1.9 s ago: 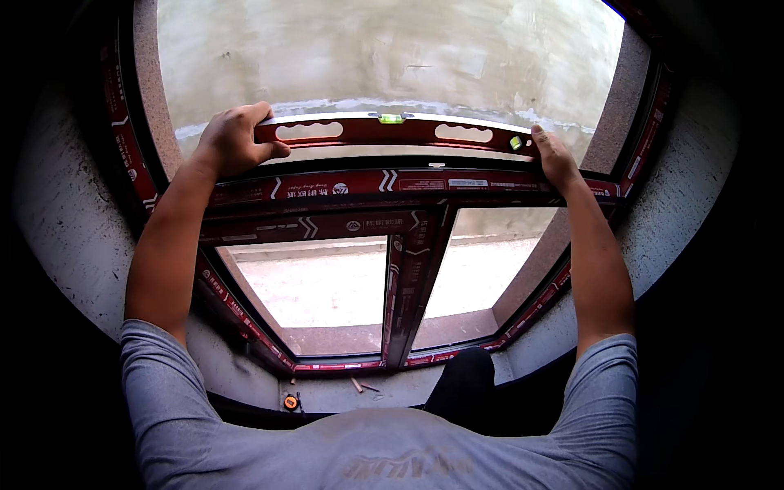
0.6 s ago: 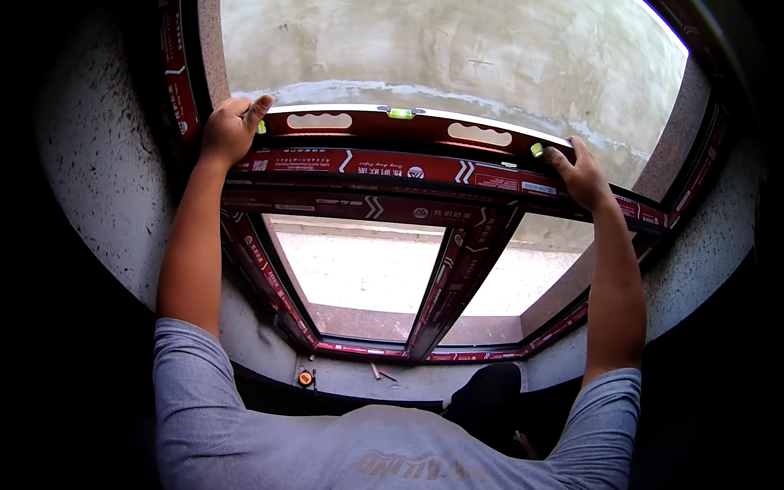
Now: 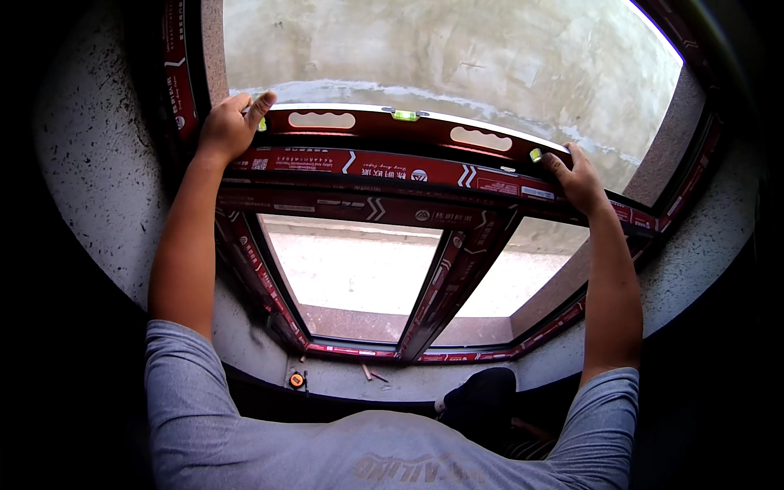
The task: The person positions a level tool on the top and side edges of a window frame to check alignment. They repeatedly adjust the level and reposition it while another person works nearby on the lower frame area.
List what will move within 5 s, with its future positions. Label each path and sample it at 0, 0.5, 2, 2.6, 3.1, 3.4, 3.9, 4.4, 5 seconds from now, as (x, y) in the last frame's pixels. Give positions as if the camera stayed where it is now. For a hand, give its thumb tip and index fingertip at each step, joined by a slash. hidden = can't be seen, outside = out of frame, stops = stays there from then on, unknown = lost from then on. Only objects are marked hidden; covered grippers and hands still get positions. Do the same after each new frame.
red spirit level: (404, 127) (406, 127) (403, 128) (404, 90) (464, 80) (476, 118) (439, 132) stops
left hand: (275, 98)/(244, 116) (278, 100)/(245, 117) (286, 118)/(249, 118) (316, 49)/(278, 61) (421, 104)/(429, 96) (409, 105)/(419, 98) (321, 119)/(283, 114) (315, 118)/(274, 114) (313, 121)/(270, 117)
right hand: (547, 154)/(559, 150) (548, 153)/(560, 148) (543, 159)/(559, 153) (571, 211)/(589, 217) (489, 216)/(521, 170) (547, 148)/(576, 141) (518, 149)/(543, 148) (557, 166)/(577, 156) (557, 166)/(578, 161)

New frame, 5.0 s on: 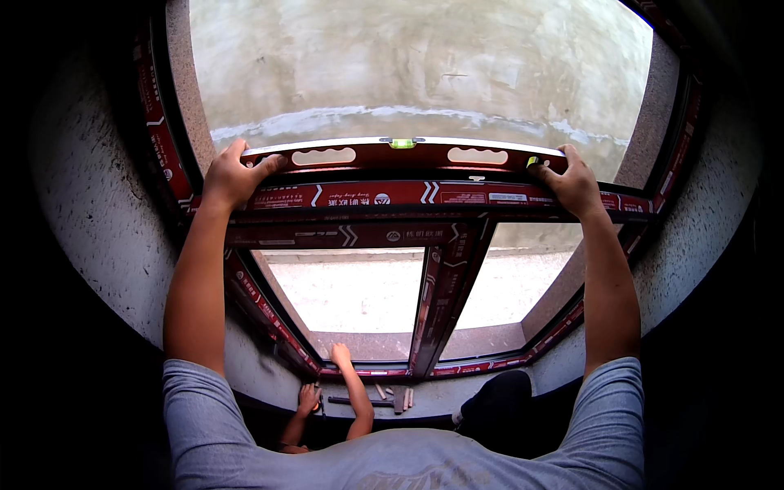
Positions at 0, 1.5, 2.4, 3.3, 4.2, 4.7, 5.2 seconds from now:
left hand: (285, 160)/(249, 159) (283, 159)/(248, 163) (282, 155)/(253, 157) (272, 150)/(249, 158) (274, 151)/(247, 158) (269, 151)/(251, 156) (278, 155)/(253, 155)

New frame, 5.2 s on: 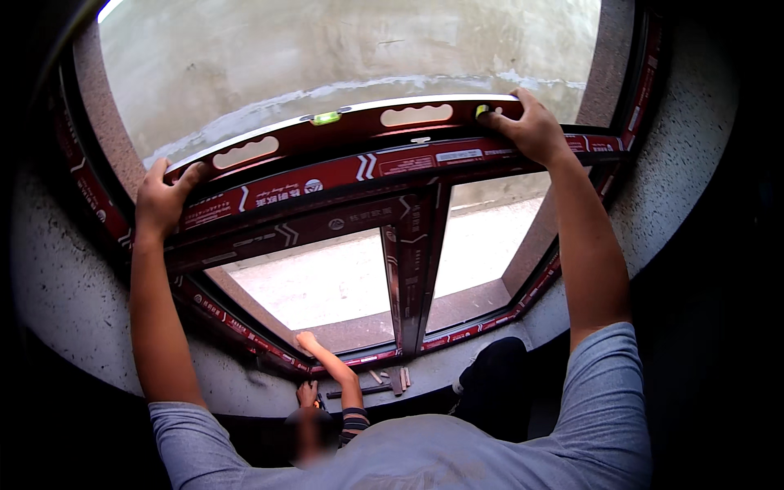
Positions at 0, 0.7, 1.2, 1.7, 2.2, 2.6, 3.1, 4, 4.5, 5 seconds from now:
left hand: (202, 164)/(181, 170) (202, 177)/(169, 180) (204, 179)/(171, 185) (203, 173)/(175, 179) (204, 173)/(175, 181) (201, 179)/(173, 187) (203, 164)/(172, 162) (199, 165)/(172, 169) stops

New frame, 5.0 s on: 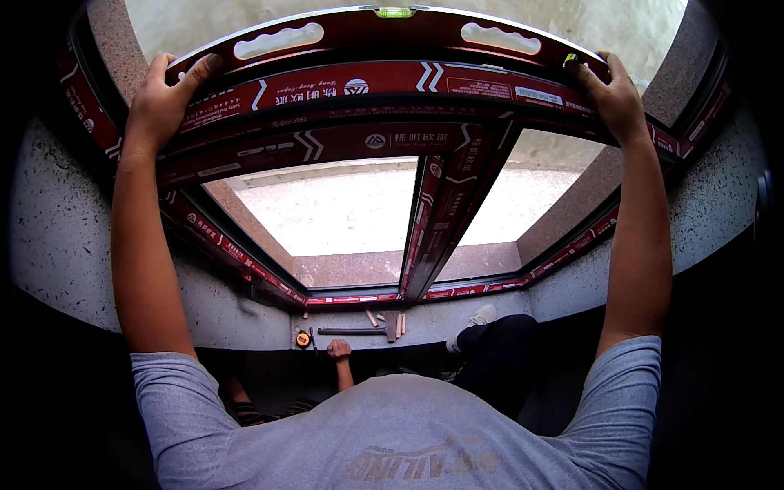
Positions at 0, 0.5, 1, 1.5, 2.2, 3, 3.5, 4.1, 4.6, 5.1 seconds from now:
red spirit level: (394, 27) (395, 27) outside outside (430, 11) (413, 31) stops
left hand: (213, 60)/(183, 72) (212, 62)/(182, 66) (202, 38)/(175, 46) (528, 125)/(451, 22) (212, 46)/(202, 47) (220, 63)/(207, 59) (215, 64)/(208, 60) stops
right hand: (574, 63)/(590, 58) (574, 63)/(589, 58) (610, 41)/(617, 43) outside (552, 47)/(582, 54) (554, 55)/(588, 52) (550, 62)/(586, 55) stops

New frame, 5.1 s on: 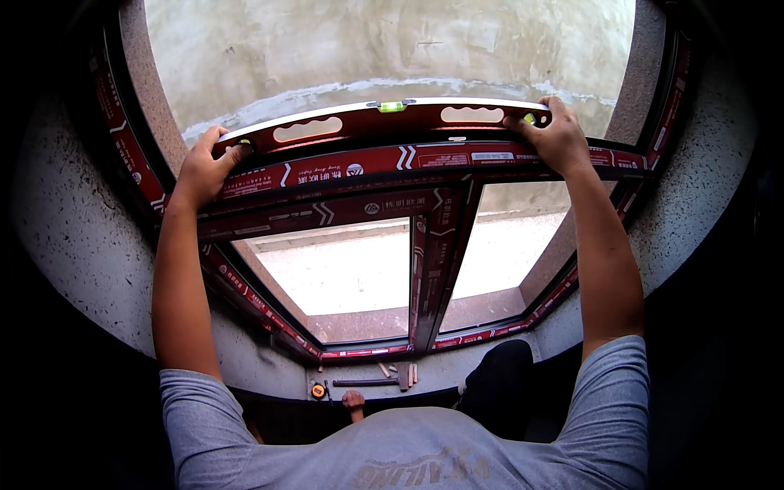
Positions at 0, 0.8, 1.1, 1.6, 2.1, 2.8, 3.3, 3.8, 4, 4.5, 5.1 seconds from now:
red spirit level: (392, 116) (393, 115) (392, 117) (392, 116) (392, 116) (392, 116) (392, 114) (393, 112) (390, 113) (492, 120) (395, 113)
right hand: (506, 120)/(545, 104) (505, 120)/(544, 108) (505, 120)/(545, 106) (506, 120)/(545, 105) (505, 120)/(545, 106) (506, 119)/(543, 108) (508, 120)/(549, 102) (508, 121)/(550, 100) (507, 121)/(548, 97) (534, 104)/(541, 91) (509, 120)/(550, 102)

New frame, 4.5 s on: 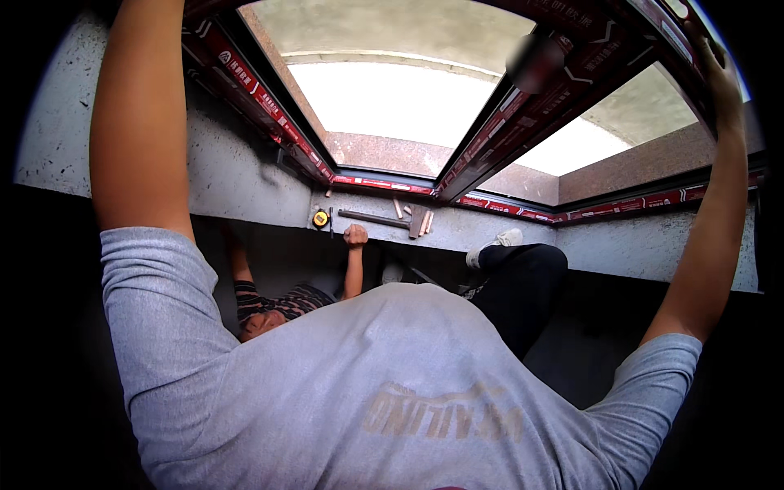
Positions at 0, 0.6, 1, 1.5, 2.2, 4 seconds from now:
red spirit level: (671, 10) outside outside outside outside hidden
right hand: (692, 32)/(694, 27) (675, 23)/(705, 45) (675, 23)/(705, 46) (678, 33)/(706, 49) (679, 33)/(706, 54) unknown

